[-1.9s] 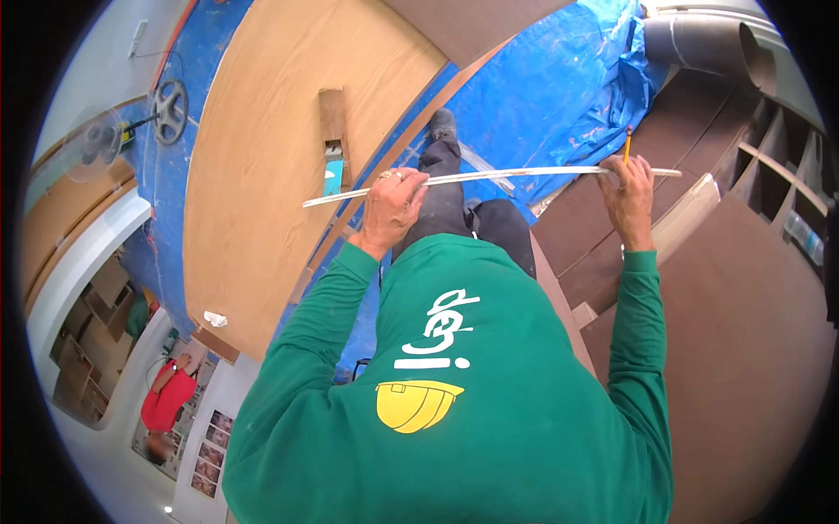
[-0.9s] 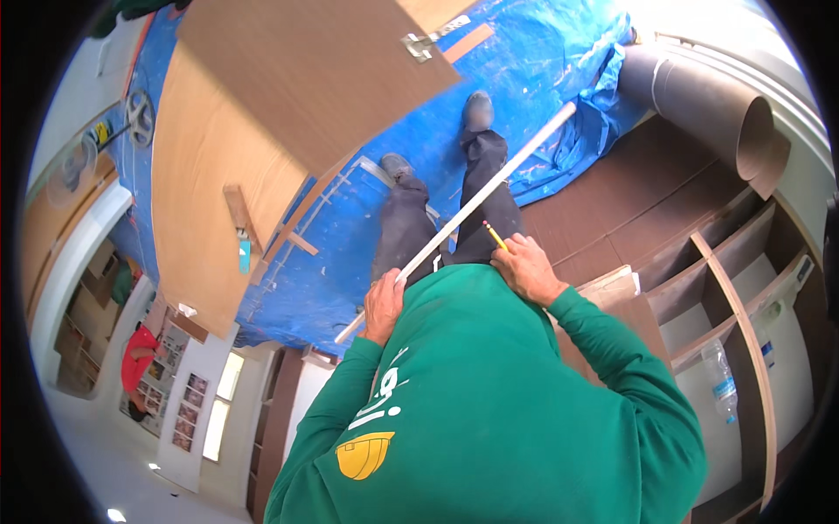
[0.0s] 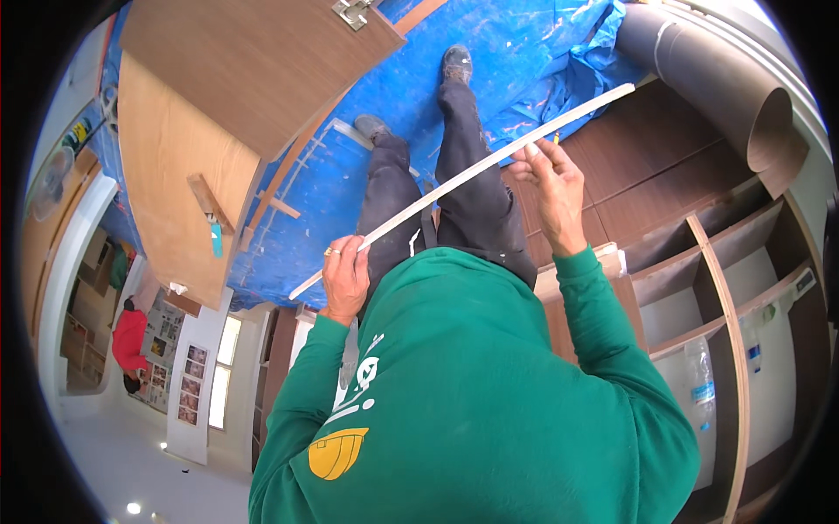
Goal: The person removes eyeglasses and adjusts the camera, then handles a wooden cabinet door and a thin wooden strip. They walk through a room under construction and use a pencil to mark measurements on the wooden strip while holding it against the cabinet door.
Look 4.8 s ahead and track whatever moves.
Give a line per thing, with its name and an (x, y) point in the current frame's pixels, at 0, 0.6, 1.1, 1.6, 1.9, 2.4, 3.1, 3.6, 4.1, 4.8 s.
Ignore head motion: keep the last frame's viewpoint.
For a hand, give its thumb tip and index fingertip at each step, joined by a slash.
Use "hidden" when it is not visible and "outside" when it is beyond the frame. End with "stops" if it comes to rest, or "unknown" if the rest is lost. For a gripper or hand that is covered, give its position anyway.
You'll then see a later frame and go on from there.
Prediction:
thin wooden strip: (452, 183) (386, 171) (351, 119) (339, 66) (337, 69) (335, 62) (381, 45) stops
yellow pencil: (556, 138) (461, 115) (419, 88) (432, 63) (477, 33) (451, 66) (423, 104) (412, 94) (432, 91) (420, 80)
left hand: (365, 249)/(361, 238) (310, 231)/(305, 218) (275, 203)/(276, 193) (272, 146)/(270, 139) (273, 144)/(272, 138) (268, 147)/(266, 143) (328, 69)/(330, 15) (329, 89)/(333, 20) (336, 81)/(340, 15) unknown
right hand: (531, 147)/(526, 139) (457, 136)/(448, 126) (383, 100)/(384, 93) (392, 76)/(395, 71) (435, 36)/(441, 26) (416, 4)/(410, 5) (429, 99)/(425, 98) (415, 92)/(418, 84) (424, 79)/(423, 76) (412, 63)/(419, 57)

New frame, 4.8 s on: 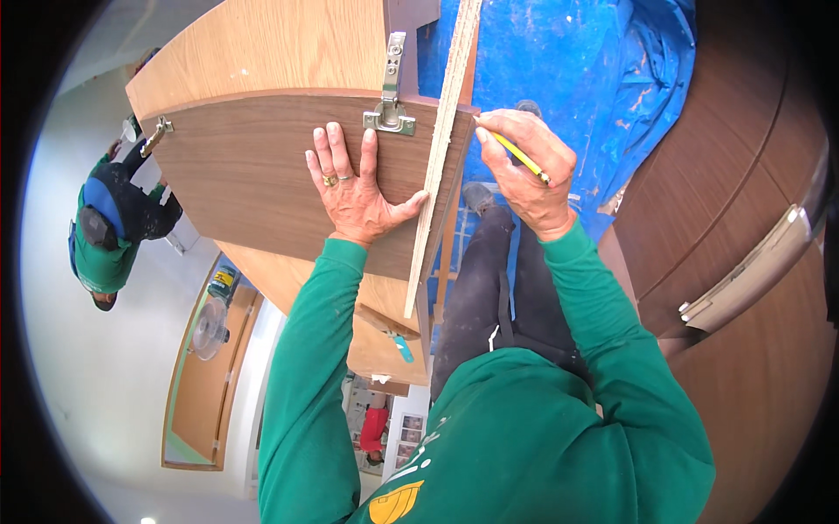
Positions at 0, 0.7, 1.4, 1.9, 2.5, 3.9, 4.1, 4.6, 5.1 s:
yellow pencil: (514, 151) (510, 149) (511, 150) (511, 149) (511, 148) (561, 236) hidden hidden hidden

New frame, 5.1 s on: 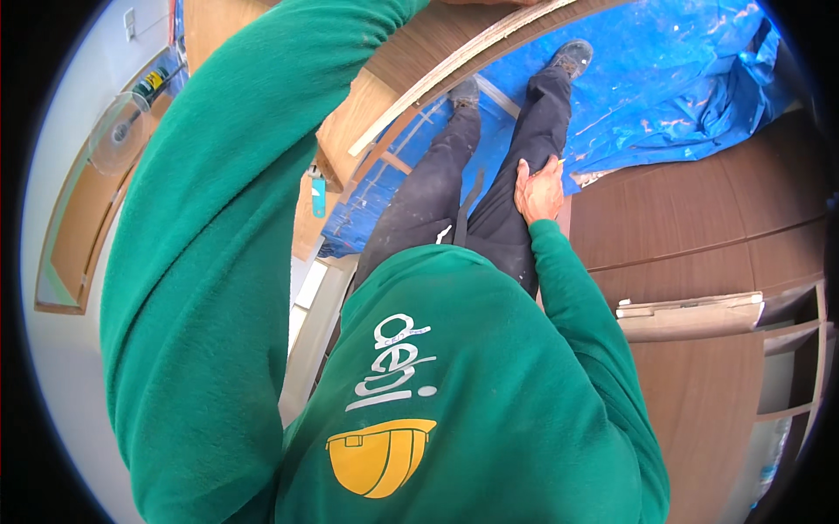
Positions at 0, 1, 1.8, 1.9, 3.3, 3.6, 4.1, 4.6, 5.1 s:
thin wooden strip: (469, 50) (469, 50) (469, 50) (469, 50) (458, 1) (470, 2) (464, 23) stops
yellow pencil: hidden (510, 60) (535, 58) (525, 61) (407, 126) (484, 156) (475, 130) stops
right hand: (525, 163)/(555, 157) (508, 48)/(498, 35) (537, 52)/(521, 27) (534, 60)/(513, 35) (392, 136)/(405, 116) (461, 142)/(459, 123) (452, 108)/(457, 106) stops

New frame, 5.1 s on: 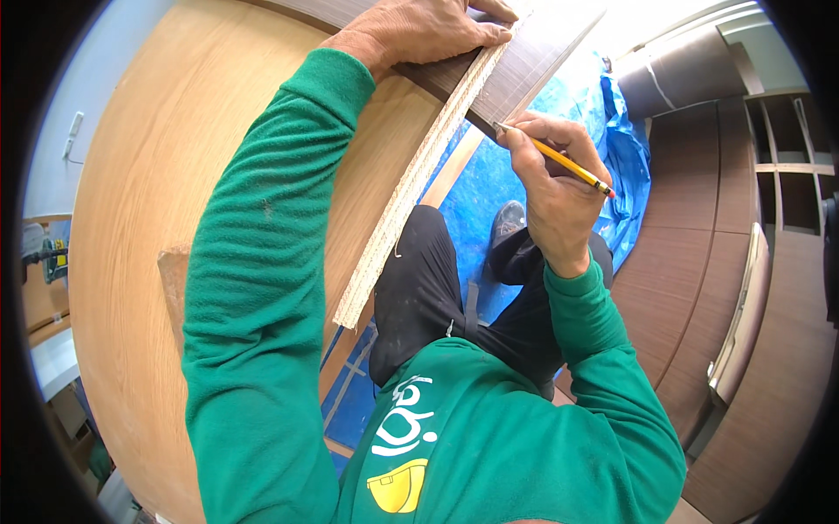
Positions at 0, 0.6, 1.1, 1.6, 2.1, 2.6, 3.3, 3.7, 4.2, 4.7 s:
thin wooden strip: (460, 101) (461, 102) (460, 100) (457, 86) (458, 71) (456, 79) hidden hidden (445, 69) (458, 83)
yellow pencil: (557, 157) (564, 166) (561, 159) (610, 132) (646, 63) (636, 28) (635, 25) (634, 25) (658, 50) (629, 8)
left hand: (508, 29)/(508, 14) (512, 32)/(512, 16) (510, 31)/(512, 15) (498, 36)/(502, 14) (505, 51)/(497, 5) (508, 55)/(502, 10) unknown
right hand: (514, 138)/(523, 129) (518, 143)/(526, 136) (517, 139)/(525, 133) (588, 115)/(593, 112) (629, 44)/(624, 39) (620, 12)/(617, 10) (616, 10)/(614, 8) (615, 9)/(614, 7) (643, 32)/(639, 27) outside

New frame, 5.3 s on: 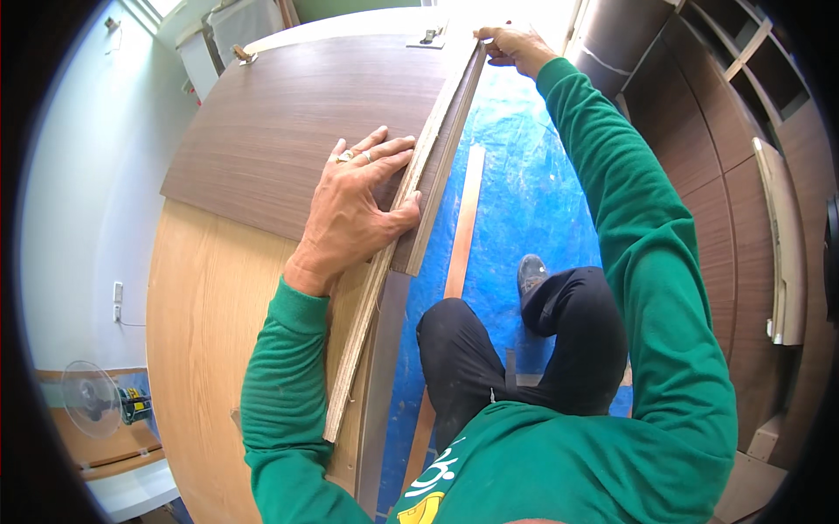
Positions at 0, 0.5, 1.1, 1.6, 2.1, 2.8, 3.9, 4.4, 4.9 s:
thin wooden strip: (400, 210) (399, 214) (395, 220) (409, 214) (396, 216) (389, 222) (393, 223) (406, 183) (443, 107)
left hand: (412, 197)/(413, 155) (399, 186)/(411, 153) (397, 193)/(403, 162) (412, 196)/(416, 154) (413, 203)/(420, 161) (412, 207)/(417, 160) (413, 208)/(428, 165) (383, 199)/(428, 105) (395, 212)/(441, 107)
right hand: (472, 32)/(481, 40) (474, 32)/(475, 42) (468, 37)/(465, 42) (483, 30)/(479, 35) (478, 29)/(480, 36) (475, 28)/(475, 35) (484, 28)/(476, 32) (474, 46)/(467, 50) (466, 56)/(466, 68)

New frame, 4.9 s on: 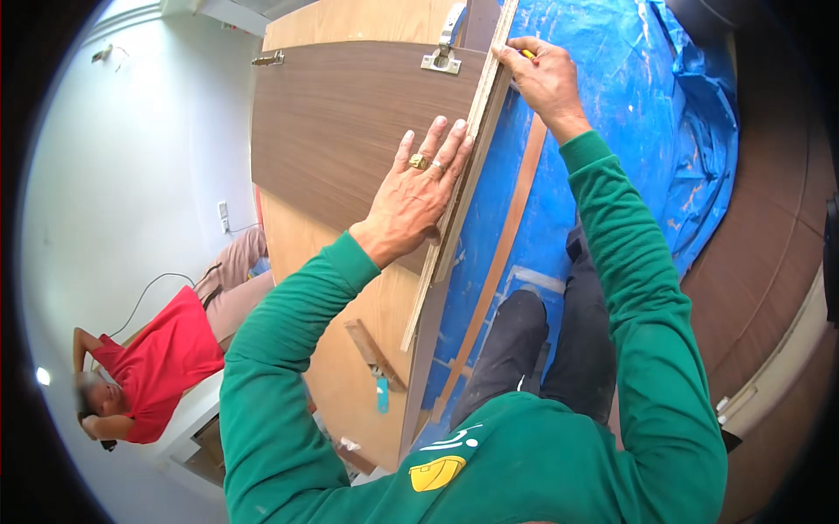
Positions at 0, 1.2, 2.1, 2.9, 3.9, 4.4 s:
thin wooden strip: (472, 131) (477, 143) (473, 148) (473, 153) (447, 181) (447, 175)
yellow pencil: (527, 55) (506, 79) (491, 108) hidden (445, 233) (464, 117)
left hand: (432, 235)/(467, 141) (440, 229)/(473, 145) (439, 232)/(473, 146) (438, 231)/(475, 139) (425, 246)/(446, 168) (421, 254)/(444, 173)
right hand: (500, 49)/(507, 49) (502, 96)/(511, 81) (487, 135)/(495, 126) (480, 167)/(487, 158) (444, 264)/(447, 250) (462, 137)/(470, 118)

